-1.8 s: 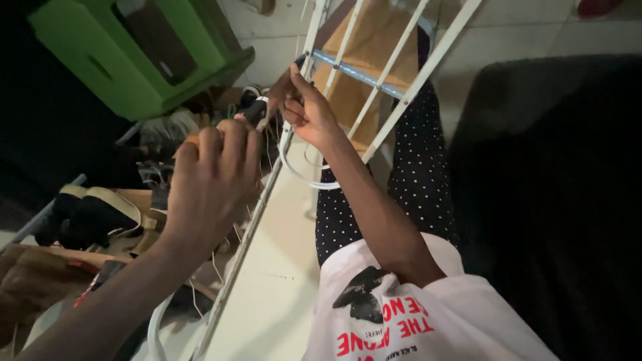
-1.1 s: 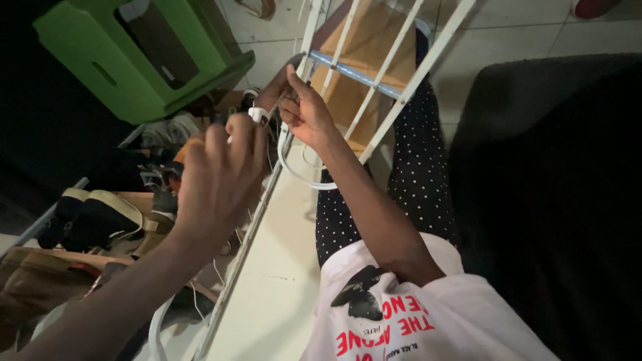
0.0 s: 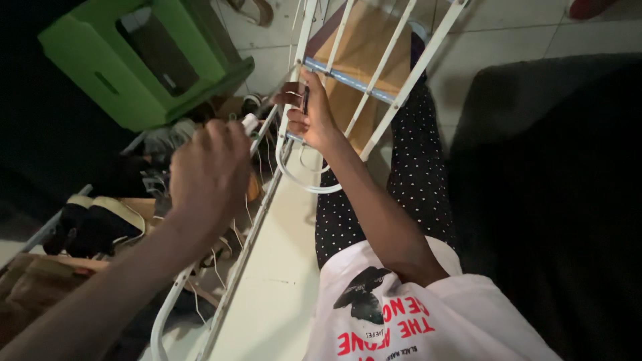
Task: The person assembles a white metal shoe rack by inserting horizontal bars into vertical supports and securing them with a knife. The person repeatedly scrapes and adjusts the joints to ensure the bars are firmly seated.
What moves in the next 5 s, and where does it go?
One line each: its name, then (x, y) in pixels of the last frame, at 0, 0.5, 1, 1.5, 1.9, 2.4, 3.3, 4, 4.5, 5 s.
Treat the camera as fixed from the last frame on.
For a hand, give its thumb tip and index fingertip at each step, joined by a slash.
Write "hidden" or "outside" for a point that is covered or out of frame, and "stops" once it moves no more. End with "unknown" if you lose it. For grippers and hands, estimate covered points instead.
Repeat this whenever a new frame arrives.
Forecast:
kitchen knife with black and white handle: (258, 114) (256, 108) (256, 106) (257, 102) (248, 88) (250, 85) (219, 98) (160, 66) (289, 145) (290, 143)
left hand: (234, 154)/(226, 152) (235, 153)/(226, 146) (248, 131)/(213, 122) (248, 123)/(224, 132) (228, 127)/(219, 111) (238, 114)/(209, 101) (221, 110)/(176, 80) (167, 91)/(141, 94) (293, 189)/(273, 177) (293, 187)/(275, 170)
right hand: (298, 72)/(290, 89) (283, 74)/(286, 89) (286, 73)/(286, 88) (311, 70)/(290, 88) (304, 79)/(286, 89) (307, 80)/(292, 88) (321, 79)/(308, 88) (338, 74)/(319, 85) (324, 67)/(316, 74) (332, 48)/(324, 51)

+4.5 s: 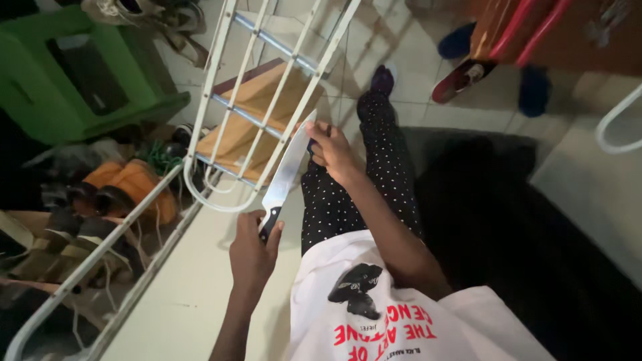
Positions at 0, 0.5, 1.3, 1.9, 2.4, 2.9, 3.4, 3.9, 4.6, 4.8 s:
kitchen knife with black and white handle: (280, 188) (283, 185) (283, 180) (293, 162) (299, 155) (298, 165) (290, 166) (288, 175) (304, 168) (296, 172)
left hand: (281, 226)/(262, 215) (282, 223)/(267, 208) (282, 216)/(268, 200) (271, 209)/(278, 179) (276, 191)/(283, 168) (267, 205)/(272, 176) (276, 182)/(264, 180) (279, 196)/(271, 199) (287, 195)/(277, 202) (282, 178)/(261, 174)
right hand: (311, 129)/(303, 134) (316, 116)/(309, 118) (316, 114)/(307, 115) (319, 111)/(311, 113) (323, 142)/(306, 148) (307, 137)/(298, 145) (310, 132)/(304, 140) (314, 137)/(308, 156) (321, 137)/(308, 149) (307, 138)/(304, 146)

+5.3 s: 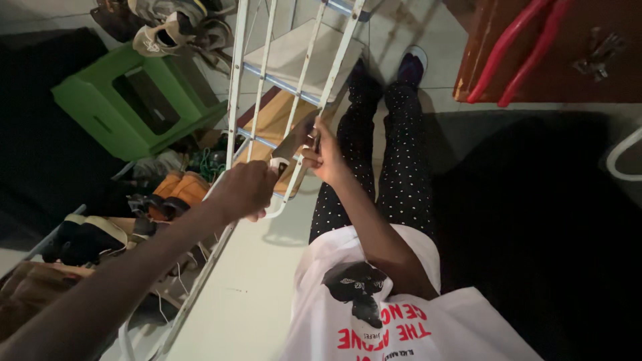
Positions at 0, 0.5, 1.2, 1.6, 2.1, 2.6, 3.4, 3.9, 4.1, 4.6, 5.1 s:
kitchen knife with black and white handle: (285, 154) (284, 154) (278, 147) (285, 152) (291, 149) (282, 160) (269, 158) (269, 160) (269, 159) (260, 149) (267, 146)
left hand: (270, 191)/(264, 191) (264, 178)/(259, 177) (255, 173)/(251, 170) (278, 179)/(276, 184) (273, 174)/(268, 170) (271, 175)/(268, 185) (259, 193)/(248, 177) (260, 192)/(250, 177) (261, 194)/(249, 179) (235, 188)/(240, 158) (258, 177)/(252, 173)
right hand: (318, 117)/(303, 132) (316, 118)/(312, 137) (323, 114)/(307, 131) (321, 118)/(313, 131) (326, 112)/(318, 131) (313, 119)/(314, 128) (305, 101)/(299, 104) (308, 105)/(302, 108) (305, 107)/(299, 110) (310, 105)/(306, 112) (314, 111)/(304, 110)

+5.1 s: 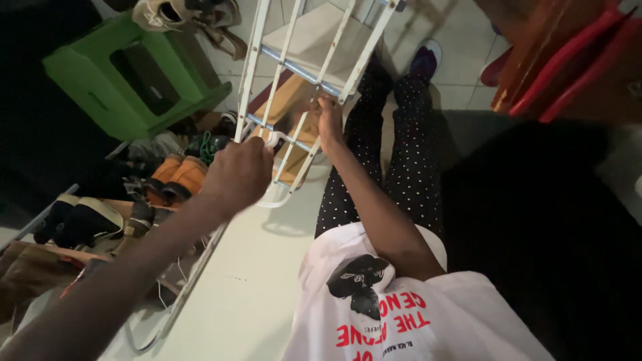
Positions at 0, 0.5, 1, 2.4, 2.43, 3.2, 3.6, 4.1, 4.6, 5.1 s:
left hand: (268, 163)/(261, 158) (255, 162)/(249, 151) (268, 167)/(262, 157) (260, 153)/(245, 140) (265, 143)/(242, 131) (256, 162)/(256, 139) (259, 161)/(256, 144) (259, 148)/(254, 140) (262, 149)/(249, 139) (260, 148)/(247, 145)
right hand: (322, 99)/(312, 98) (306, 90)/(306, 105) (308, 95)/(304, 108) (300, 98)/(302, 109) (298, 97)/(301, 109) (295, 101)/(299, 114) (327, 100)/(309, 120) (302, 96)/(300, 110) (291, 105)/(294, 115) (298, 96)/(298, 121)

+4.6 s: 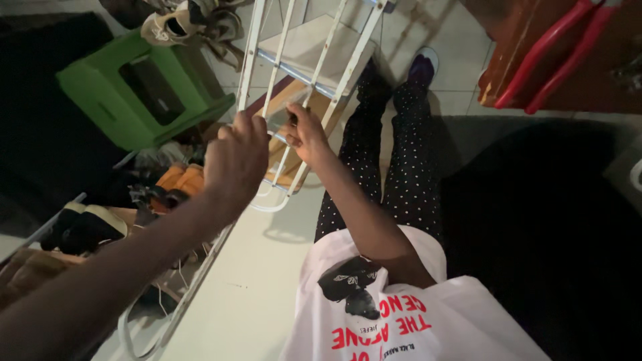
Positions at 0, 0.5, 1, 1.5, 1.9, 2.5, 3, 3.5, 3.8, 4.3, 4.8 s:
kitchen knife with black and white handle: (273, 122) (270, 126) (239, 136) (245, 135) (245, 136) (241, 132) (240, 123) (253, 131) (255, 141) (252, 135) (259, 140)
left hand: (258, 147)/(246, 137) (257, 146)/(245, 144) (230, 177)/(221, 155) (239, 178)/(228, 157) (239, 177)/(228, 156) (224, 176)/(221, 149) (227, 163)/(223, 146) (242, 160)/(236, 154) (252, 178)/(246, 180) (243, 168)/(238, 159) (256, 161)/(244, 165)
right hand: (290, 103)/(293, 113) (297, 94)/(298, 119) (282, 85)/(288, 91) (290, 77)/(290, 77) (288, 78)/(284, 74) (291, 81)/(289, 79) (308, 89)/(303, 93) (304, 102)/(298, 107) (285, 117)/(286, 134) (290, 110)/(291, 129) (279, 110)/(284, 124)

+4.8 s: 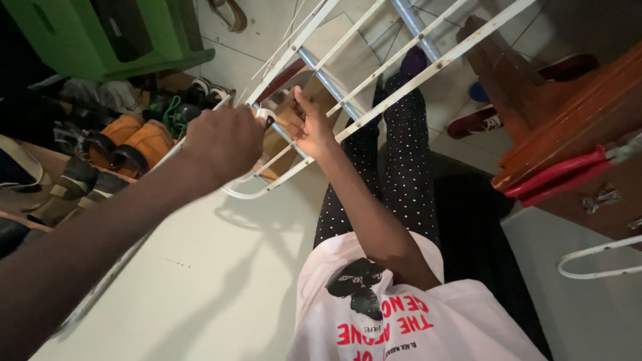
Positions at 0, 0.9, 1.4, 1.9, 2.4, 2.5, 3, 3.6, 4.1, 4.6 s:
kitchen knife with black and white handle: (271, 111) (270, 94) (277, 102) (283, 99) (282, 91) (275, 95) (261, 107) (251, 92) stops
left hand: (258, 131)/(241, 128) (242, 109)/(233, 101) (264, 119)/(245, 126) (249, 120)/(243, 125) (247, 121)/(247, 113) (240, 120)/(237, 112) (235, 133)/(215, 128) (226, 126)/(217, 108) (228, 126)/(214, 112) (216, 118)/(215, 106)
right hand: (299, 87)/(296, 103) (298, 84)/(297, 98) (308, 80)/(303, 99) (316, 80)/(299, 101) (313, 76)/(307, 85) (327, 70)/(307, 90) (313, 65)/(298, 69) (307, 46)/(299, 46) (306, 50)/(298, 46) (305, 52)/(298, 48)

